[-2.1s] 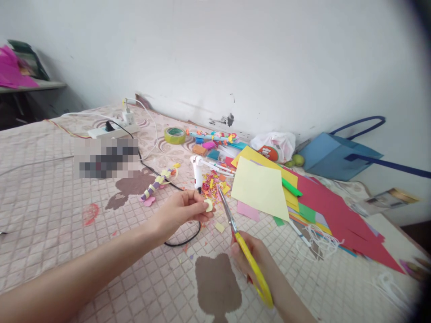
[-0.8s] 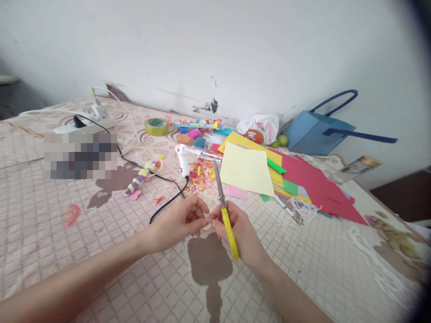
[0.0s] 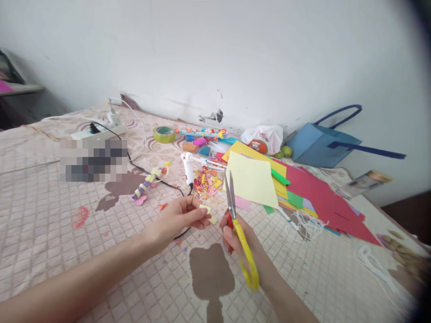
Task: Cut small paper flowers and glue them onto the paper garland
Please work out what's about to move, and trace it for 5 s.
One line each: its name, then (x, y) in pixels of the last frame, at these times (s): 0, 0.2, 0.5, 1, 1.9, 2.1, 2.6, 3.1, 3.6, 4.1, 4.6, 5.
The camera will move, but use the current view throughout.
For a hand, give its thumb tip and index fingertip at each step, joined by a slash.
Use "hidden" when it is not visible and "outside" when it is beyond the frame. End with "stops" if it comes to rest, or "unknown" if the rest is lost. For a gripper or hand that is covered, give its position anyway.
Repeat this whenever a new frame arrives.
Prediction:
scissors with yellow and red handles: (235, 224) (231, 228) (226, 233) stops
small pale yellow paper flower: (205, 209) (200, 199) (197, 195) (197, 195) (197, 194) (197, 193) stops
left hand: (211, 209)/(203, 214) (204, 199)/(198, 203) (202, 195)/(195, 201) (201, 195)/(196, 201) (199, 192)/(196, 196) stops
right hand: (220, 226)/(224, 231) (219, 234)/(222, 242) (216, 242)/(223, 248) stops

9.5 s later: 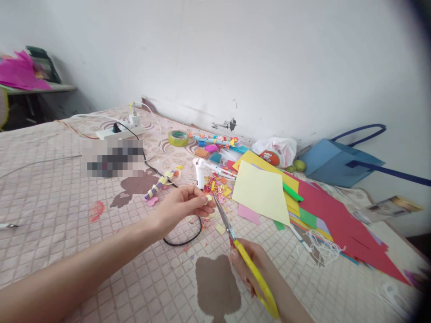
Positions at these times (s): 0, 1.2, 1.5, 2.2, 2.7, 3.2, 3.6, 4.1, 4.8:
scissors with yellow and red handles: (236, 242) (250, 229) (249, 229) (250, 228) (250, 226) (254, 223) (257, 222) stops
small pale yellow paper flower: (209, 197) (225, 242) (224, 242) (226, 241) (225, 237) (188, 190) (184, 200) stops
left hand: (212, 198)/(205, 203) (223, 247)/(224, 241) (224, 246)/(224, 240) (231, 246)/(224, 238) (226, 239)/(222, 231) (188, 190)/(186, 189) (188, 190)/(186, 192) (215, 214)/(217, 217) (209, 211)/(212, 215)
right hand: (227, 247)/(234, 263) (229, 234)/(237, 238) (229, 235)/(237, 239) (229, 236)/(235, 238) (230, 238)/(234, 239) (234, 232)/(237, 237) (238, 231)/(242, 235) stops

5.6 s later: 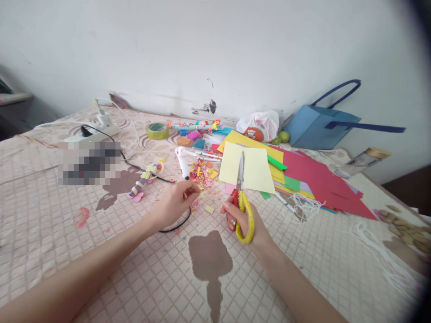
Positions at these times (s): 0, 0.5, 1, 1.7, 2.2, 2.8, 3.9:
scissors with yellow and red handles: (240, 195) (236, 196) (235, 200) (231, 201) (240, 196) (237, 198) (234, 202)
small pale yellow paper square: (209, 209) (209, 209) (217, 211) (212, 213) (210, 207) (190, 186) (211, 214)
left hand: (198, 194)/(199, 197) (207, 204)/(211, 206) (215, 210)/(213, 217) (215, 215)/(211, 223) (208, 206)/(212, 203) (188, 189)/(186, 189) (213, 213)/(207, 219)
right hand: (224, 202)/(228, 208) (223, 202)/(222, 213) (219, 210)/(225, 210) (216, 213)/(223, 212) (223, 204)/(229, 207) (220, 208)/(226, 211) (215, 211)/(220, 214)

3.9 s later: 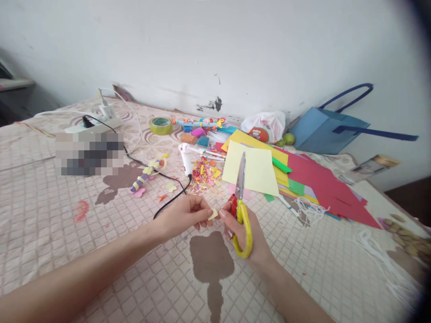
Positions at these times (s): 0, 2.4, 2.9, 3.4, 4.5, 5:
scissors with yellow and red handles: (239, 204) hidden (224, 221) stops
small pale yellow paper square: (213, 214) (198, 184) (198, 184) (198, 183) stops
left hand: (217, 213)/(210, 220) (203, 184)/(196, 191) (202, 184)/(196, 191) (202, 183)/(196, 191) (199, 181)/(196, 186) (197, 179)/(195, 185)

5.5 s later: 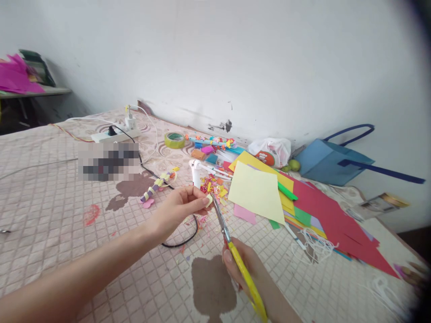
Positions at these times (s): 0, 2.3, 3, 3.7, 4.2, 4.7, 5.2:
scissors with yellow and red handles: (231, 246) (231, 246) (236, 239) (229, 244) stops
left hand: (211, 199)/(207, 204) (211, 201)/(206, 204) (215, 208)/(210, 209) (214, 203)/(207, 205) stops

